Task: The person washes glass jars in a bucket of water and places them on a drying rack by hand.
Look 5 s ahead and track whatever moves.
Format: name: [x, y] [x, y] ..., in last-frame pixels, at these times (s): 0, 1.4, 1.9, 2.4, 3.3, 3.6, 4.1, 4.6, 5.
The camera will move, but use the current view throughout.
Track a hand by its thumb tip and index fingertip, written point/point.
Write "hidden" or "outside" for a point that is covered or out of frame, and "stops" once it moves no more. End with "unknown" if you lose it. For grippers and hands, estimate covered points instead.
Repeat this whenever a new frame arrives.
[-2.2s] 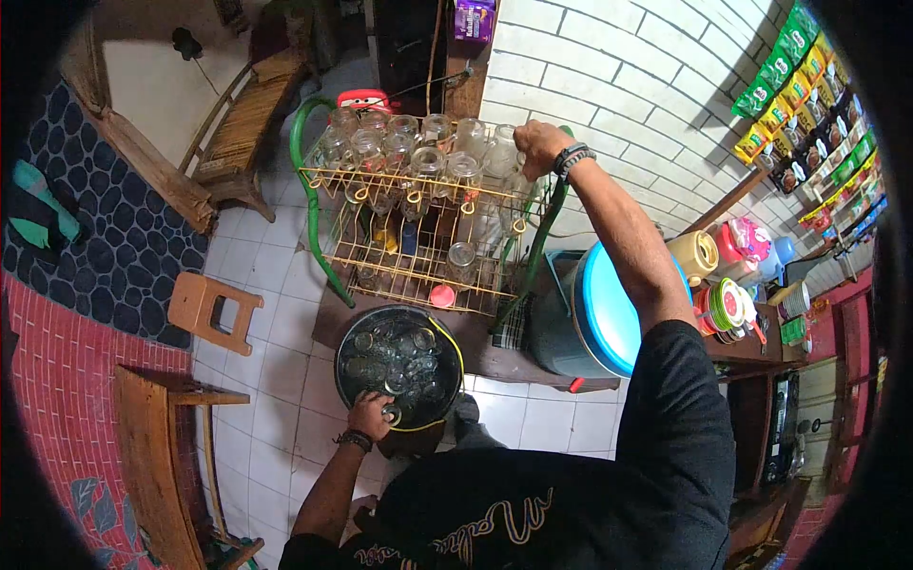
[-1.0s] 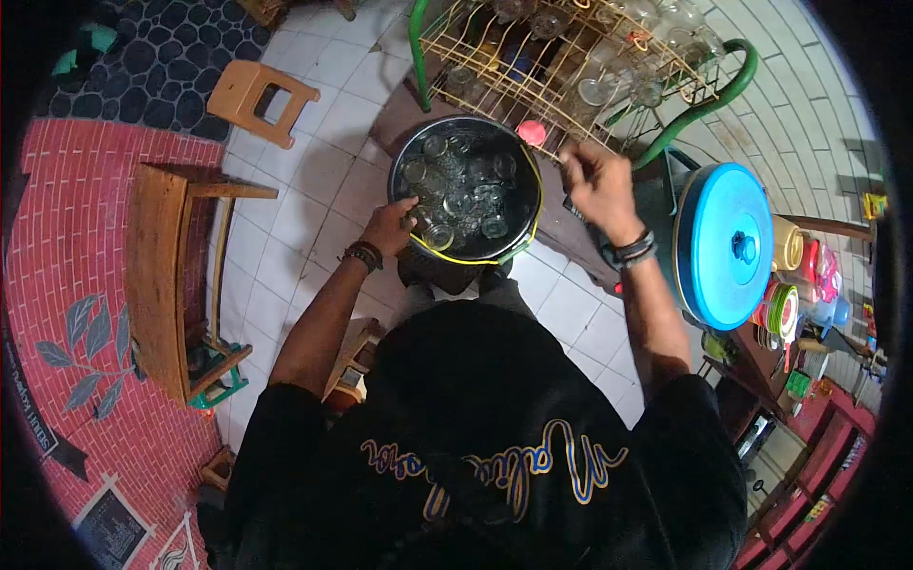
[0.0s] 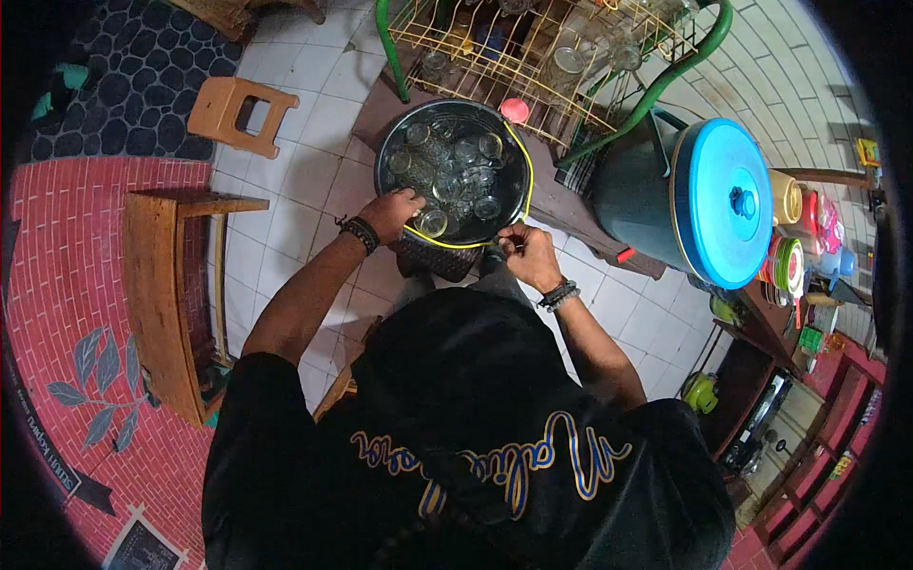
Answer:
clear glass jar: [415, 204] outside outside outside [677, 4] stops
left hand: [413, 213]/[414, 208] [480, 192]/[481, 145] [449, 223]/[445, 182] [441, 232]/[435, 197] [505, 237]/[523, 223] [382, 154]/[394, 144] [375, 183]/[378, 175] [392, 195]/[390, 183] [438, 203]/[429, 186]
right hand: [511, 244]/[504, 236] [702, 1]/outside [663, 7]/outside [652, 11]/outside [533, 200]/[528, 211] [585, 228]/[581, 227] [559, 240]/[554, 246] [559, 228]/[557, 239] [540, 237]/[540, 236]

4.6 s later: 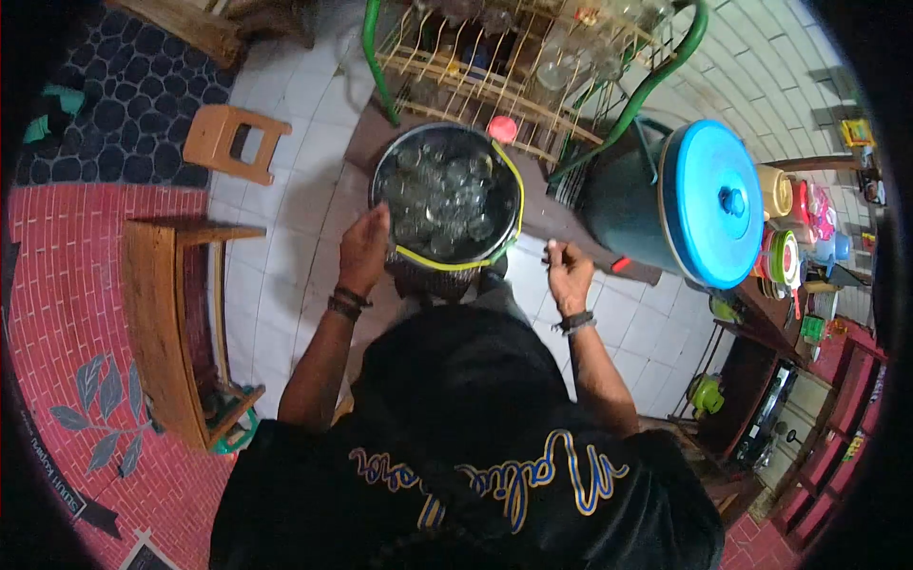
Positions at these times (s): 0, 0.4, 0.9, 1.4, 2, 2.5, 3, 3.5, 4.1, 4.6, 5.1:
clear glass jar: [552, 78] [552, 78] [552, 78] [536, 75] [545, 55] [554, 37] [533, 34] stops
left hand: [387, 219]/[384, 208] [432, 225]/[423, 209] [448, 218]/[434, 194] [449, 264]/[424, 221] unknown
right hand: [552, 243]/[550, 253] [533, 253]/[533, 252] [548, 246]/[553, 251] [554, 98]/[528, 64] [548, 64]/[583, 49] [542, 27]/[564, 48] [515, 28]/[561, 38] [474, 195]/[471, 173] [454, 266]/[459, 238] stops

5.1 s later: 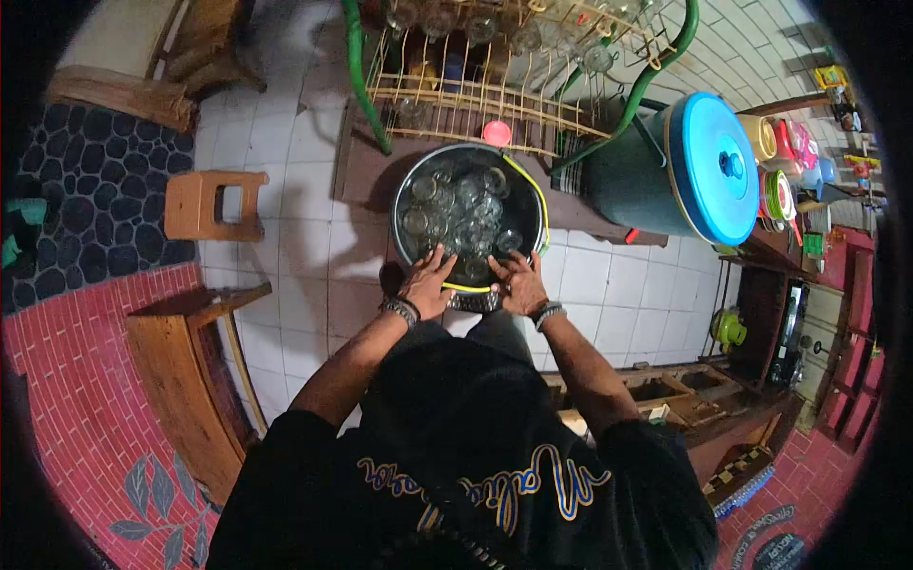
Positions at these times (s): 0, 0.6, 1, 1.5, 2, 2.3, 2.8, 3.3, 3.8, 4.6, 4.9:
clear glass jar: hidden hidden [463, 215] [486, 220] [571, 155] [596, 83] [575, 45] [561, 41] [562, 46] [544, 42] [544, 42]
left hand: [450, 293]/[453, 254] [458, 283]/[450, 252] [455, 285]/[451, 252] [458, 284]/[451, 253] [459, 284]/[452, 251] [458, 285]/[450, 252] [458, 284]/[452, 252] [458, 283]/[451, 252] [459, 282]/[453, 251] [445, 277]/[437, 242] [446, 273]/[431, 241]
right hand: [494, 290]/[491, 258] [473, 267]/[458, 233] [466, 258]/[445, 223] [470, 244]/[472, 215] [599, 168]/[597, 139] [595, 89]/[618, 86] [561, 33]/[594, 46] [548, 34]/[572, 44] [551, 54]/[561, 48] [510, 268]/[504, 243] [517, 265]/[508, 242]

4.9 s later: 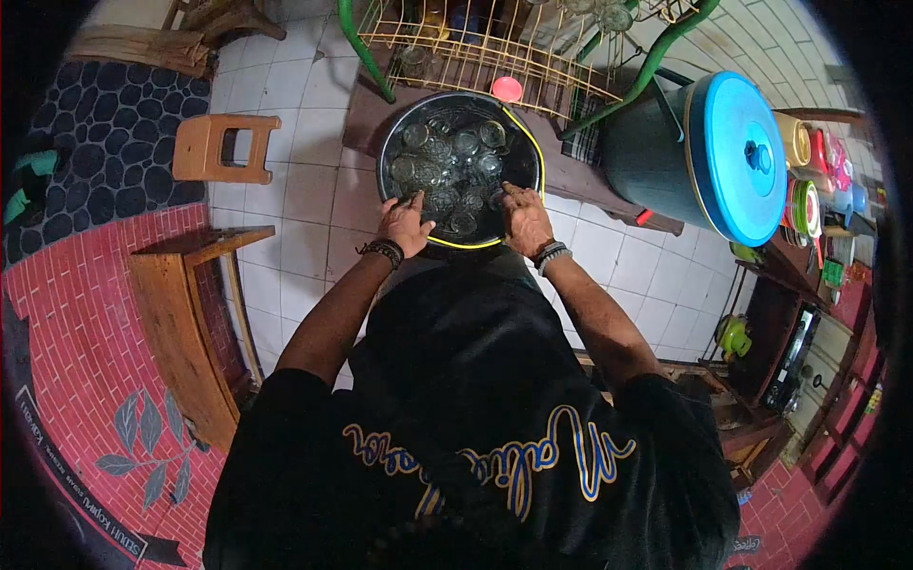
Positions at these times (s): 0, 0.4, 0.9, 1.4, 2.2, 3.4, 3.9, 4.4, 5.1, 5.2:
clear glass jar: hidden [489, 185] [490, 186] [488, 189] [468, 109] [395, 5] [388, 11] stops
left hand: [429, 225]/[418, 191] [433, 225]/[435, 191] [439, 228]/[430, 190] [461, 224]/[450, 184] [455, 128]/[444, 73] [379, 11]/outside [382, 14]/outside [376, 17]/outside [382, 26]/outside [383, 25]/outside
right hand: [506, 226]/[499, 200] [493, 222]/[489, 173] [495, 222]/[497, 171] [497, 209]/[502, 165] [467, 130]/[471, 75] [379, 12]/outside [385, 22]/outside [399, 13]/[398, 3] unknown

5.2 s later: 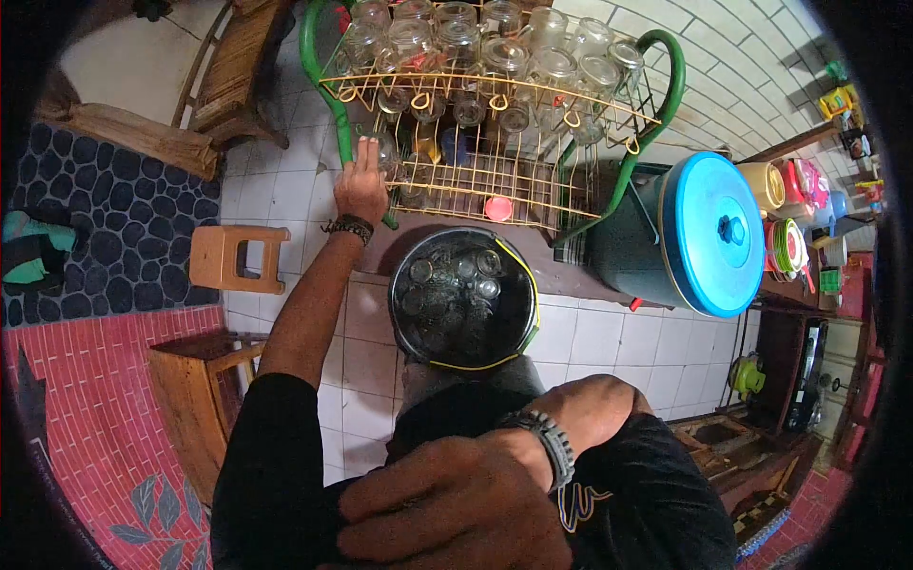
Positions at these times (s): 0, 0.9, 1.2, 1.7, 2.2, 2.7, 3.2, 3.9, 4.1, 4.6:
small pink-lidded container: [498, 208] [498, 208] [498, 208] [498, 208] [498, 208] [498, 208] [498, 208] [497, 207] [496, 209] [527, 230]
left hand: [382, 175]/[373, 138] [394, 186]/[375, 143] [421, 297]/[417, 283] [443, 357]/[441, 330] [444, 359]/[441, 331] [445, 360]/[442, 329] [456, 359]/[443, 325] [464, 363]/[440, 322] stops
right hand: outside [494, 355]/[488, 337] [511, 342]/[511, 331] [466, 351]/[471, 315] [458, 358]/[469, 323] [461, 358]/[469, 322] [541, 271]/[540, 268] [497, 211]/[512, 209] [489, 215]/[504, 210] [532, 231]/[536, 230]

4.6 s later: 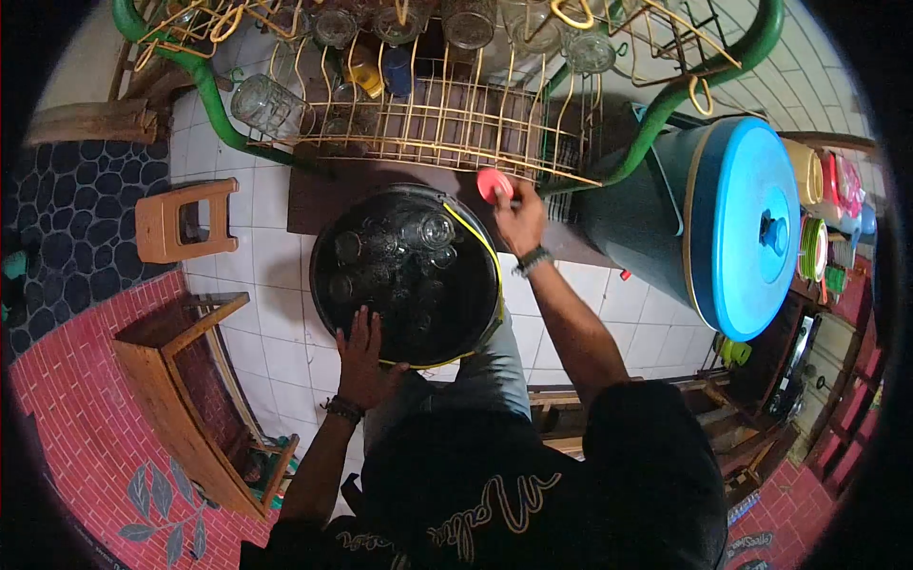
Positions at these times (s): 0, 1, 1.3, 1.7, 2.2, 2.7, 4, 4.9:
clear glass jar: hidden [417, 314] [414, 301] [394, 334] [353, 385] [304, 210] [292, 98] [302, 98]
small pink-lidded container: [494, 185] [505, 217] stops
left hand: [408, 364]/[374, 314] [402, 368]/[371, 318] [401, 369]/[371, 318] [400, 368]/[357, 313] [332, 314]/[365, 303] [307, 261]/[275, 200] [319, 199]/[305, 146] [319, 209]/[295, 139]
right hand: [499, 188]/[506, 186] [405, 345]/[415, 302] [411, 345]/[422, 303] [416, 343]/[426, 306] [370, 414]/[358, 334] [312, 237]/[332, 156] [276, 130]/[318, 76] [314, 133]/[343, 63]

